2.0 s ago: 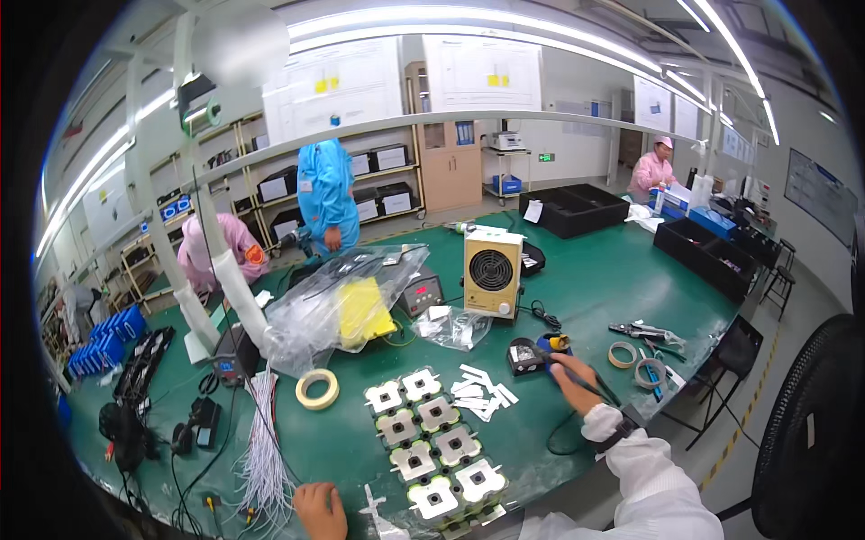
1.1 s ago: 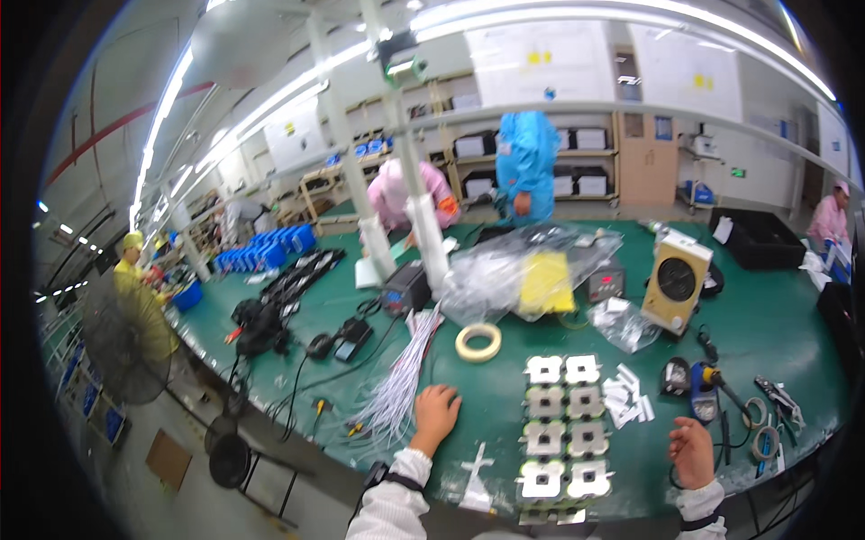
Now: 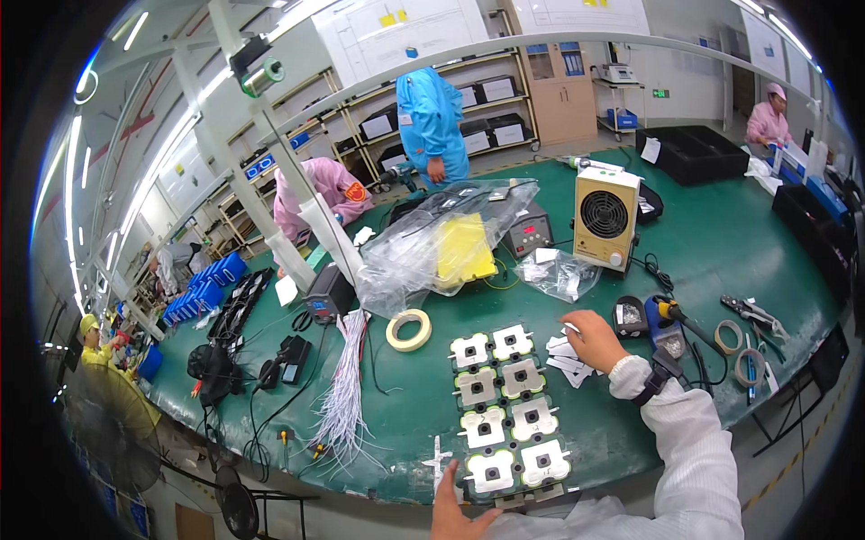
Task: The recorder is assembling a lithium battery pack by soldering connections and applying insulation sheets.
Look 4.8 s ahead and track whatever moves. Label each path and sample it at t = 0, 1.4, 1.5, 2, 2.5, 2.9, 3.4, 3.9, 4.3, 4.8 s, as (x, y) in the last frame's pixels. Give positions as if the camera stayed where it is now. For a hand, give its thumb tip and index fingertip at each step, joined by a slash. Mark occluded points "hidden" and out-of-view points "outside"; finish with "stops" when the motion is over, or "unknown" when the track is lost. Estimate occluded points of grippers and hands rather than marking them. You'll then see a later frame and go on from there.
green-cell battery pack with metal plates: (507, 412) (492, 404) (504, 389) (509, 396) (508, 390) (520, 387) (515, 413) (576, 422) (592, 424) (572, 423)
left hand: (496, 509)/(448, 470) (526, 493)/(477, 442) (532, 494)/(484, 434) (548, 496)/(487, 435) (542, 505)/(488, 449) (552, 510)/(498, 451) (547, 498)/(502, 453) (573, 493)/(589, 464) (581, 487)/(621, 460) (555, 489)/(600, 464)

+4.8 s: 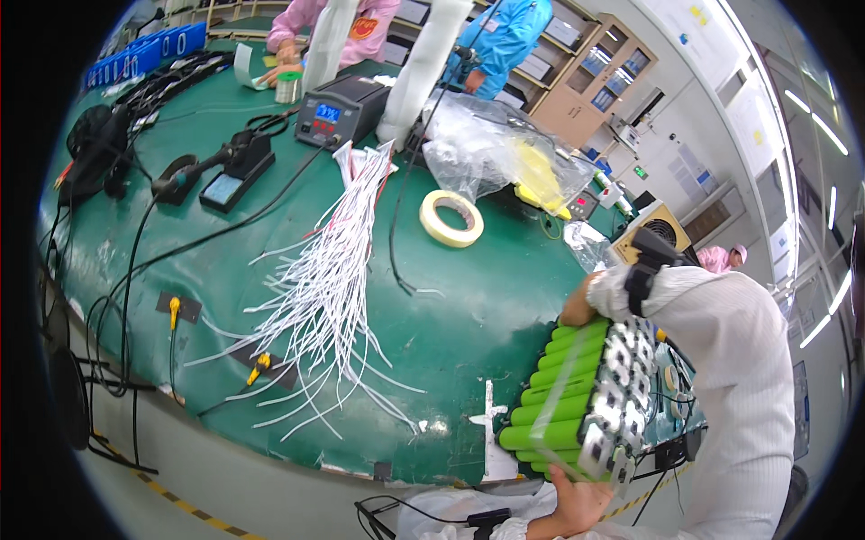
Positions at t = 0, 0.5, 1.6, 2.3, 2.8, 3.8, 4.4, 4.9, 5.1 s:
green-cell battery pack with metal plates: (581, 398) (566, 384) (567, 377) (598, 366) stops
soldering iron: hidden (670, 353) (670, 353) (670, 353) (670, 353) (670, 353) (664, 357) (651, 374) (683, 405)
solder wire in black sleeve: (393, 236) (393, 236) (393, 236) (393, 236) (577, 318) (529, 411) (610, 393) (608, 393) (608, 379)
left hand: (548, 463)/(590, 442) (563, 536)/(578, 506) (539, 487)/(490, 406) (427, 381)/(428, 343) (580, 412)/(597, 405) outside (593, 501)/(604, 496) (600, 483)/(612, 478) (598, 479)/(617, 473)
right hand: (559, 325)/(582, 319) (616, 192)/(603, 180) (594, 372)/(573, 351) (595, 417)/(595, 397) (670, 427)/(660, 416) outside (654, 342)/(649, 340) (642, 355)/(644, 344) (668, 396)/(676, 382)

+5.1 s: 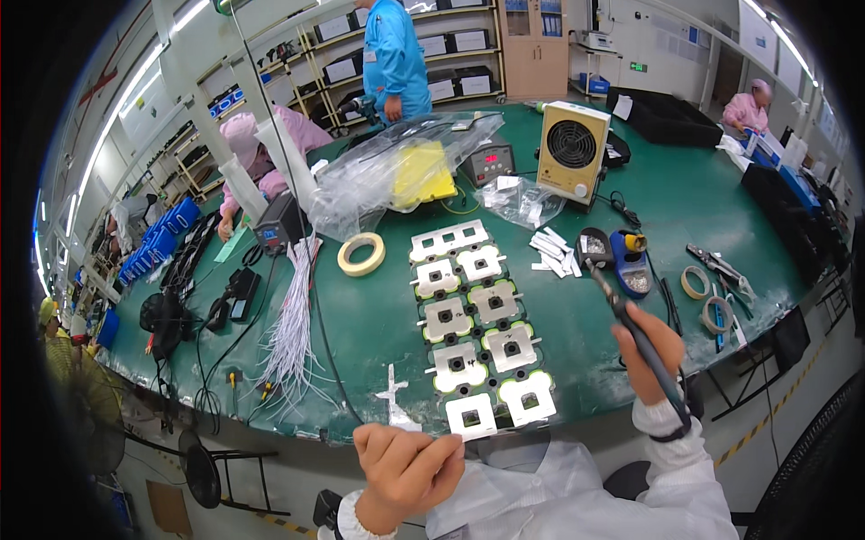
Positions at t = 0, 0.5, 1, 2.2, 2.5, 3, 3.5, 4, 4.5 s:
soldering iron: (639, 340) (614, 475) stops
solder wire in black sleeve: (327, 351) (338, 338) (334, 343) (340, 340) (340, 341) (345, 340) (350, 343) (306, 358) (333, 357)
left hand: (449, 447)/(453, 443) (460, 424)/(463, 428) (460, 425)/(469, 426) (475, 420)/(482, 424) (475, 420)/(482, 424) (480, 418)/(485, 422) (483, 418)/(488, 421) (456, 430)/(464, 433) (471, 428)/(479, 428)
right hand: (621, 330)/(632, 307) (595, 470)/(601, 456) (590, 466)/(597, 450) (593, 466)/(596, 451) (592, 468)/(594, 452) (595, 462)/(598, 447) stops

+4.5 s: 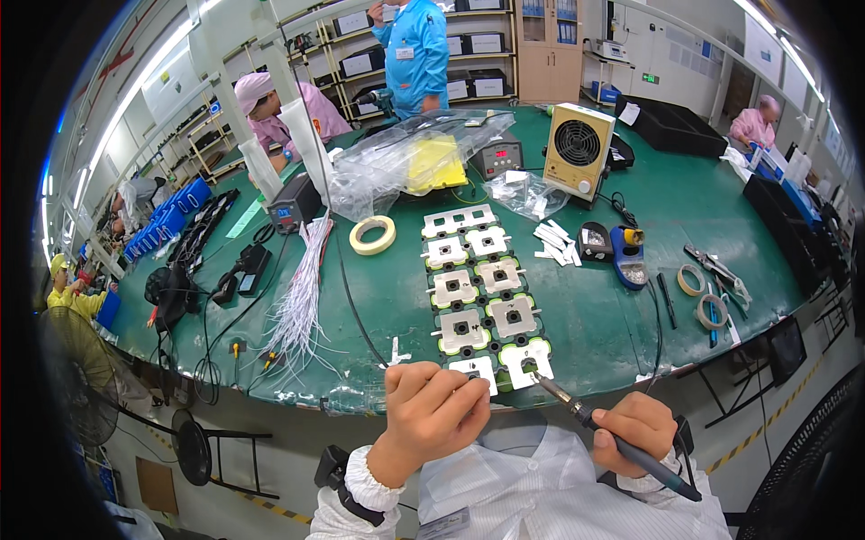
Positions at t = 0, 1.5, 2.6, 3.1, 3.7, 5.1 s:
soldering iron: (612, 437) (562, 448) (563, 446) (563, 446) (565, 444) hidden
solder wire in black sleeve: (351, 302) (327, 316) (334, 316) (341, 317) (322, 317) (337, 295)
left hand: (472, 392)/(481, 389) (433, 403)/(437, 402) (439, 402)/(443, 398) (450, 399)/(452, 398) (425, 402)/(430, 398) (400, 345)/(395, 338)
right hand: (595, 430)/(599, 415) (542, 446)/(541, 429) stops

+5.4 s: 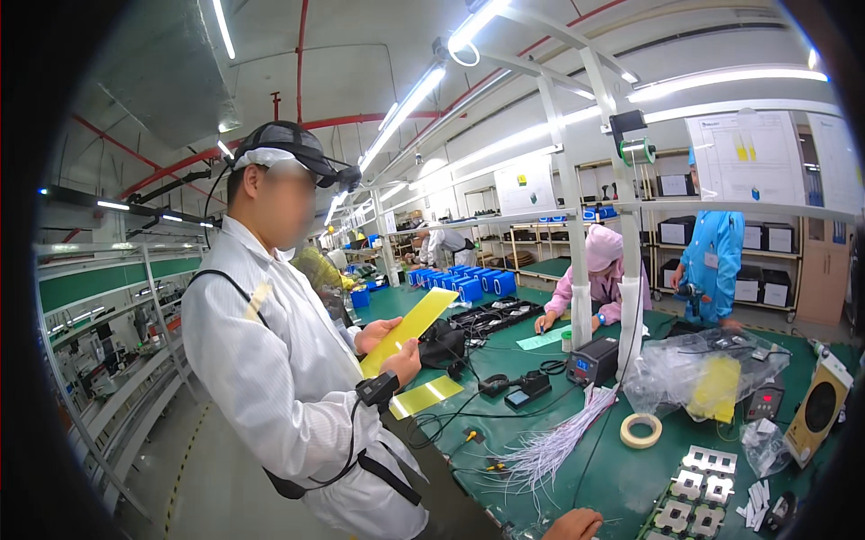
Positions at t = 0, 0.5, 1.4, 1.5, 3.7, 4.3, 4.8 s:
left hand: (596, 525)/(595, 520) (585, 527)/(585, 524) (593, 530)/(594, 524) (594, 530)/(596, 524) (597, 530)/(598, 526) (599, 528)/(601, 523) (575, 535)/(578, 531)

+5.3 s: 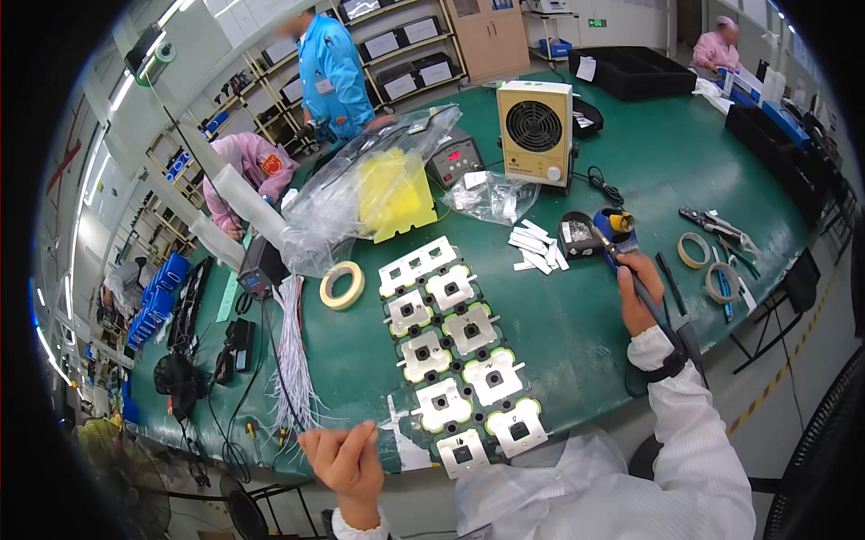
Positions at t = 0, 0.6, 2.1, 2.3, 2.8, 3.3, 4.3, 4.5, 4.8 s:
soldering iron: (635, 283) (652, 364) (614, 404) (614, 404) (616, 404) (617, 404) (601, 358) (595, 356) (594, 353)
solder wire in black sleeve: (278, 371) (273, 335) (327, 298) (330, 293) (333, 294) (335, 294) (317, 253) (323, 256) (325, 257)
left hand: (367, 431)/(363, 423) (409, 392)/(415, 383) (460, 384)/(461, 373) (463, 384)/(462, 373) (464, 385)/(468, 377) (473, 383)/(473, 374) (440, 339)/(441, 330) stops
right hand: (624, 269)/(624, 260) (648, 371)/(655, 342) (595, 404)/(593, 387) (598, 403)/(596, 387) (599, 403)/(597, 387) (598, 405)/(596, 388) (576, 355)/(574, 337) (568, 352)/(566, 335) (567, 349)/(565, 333)

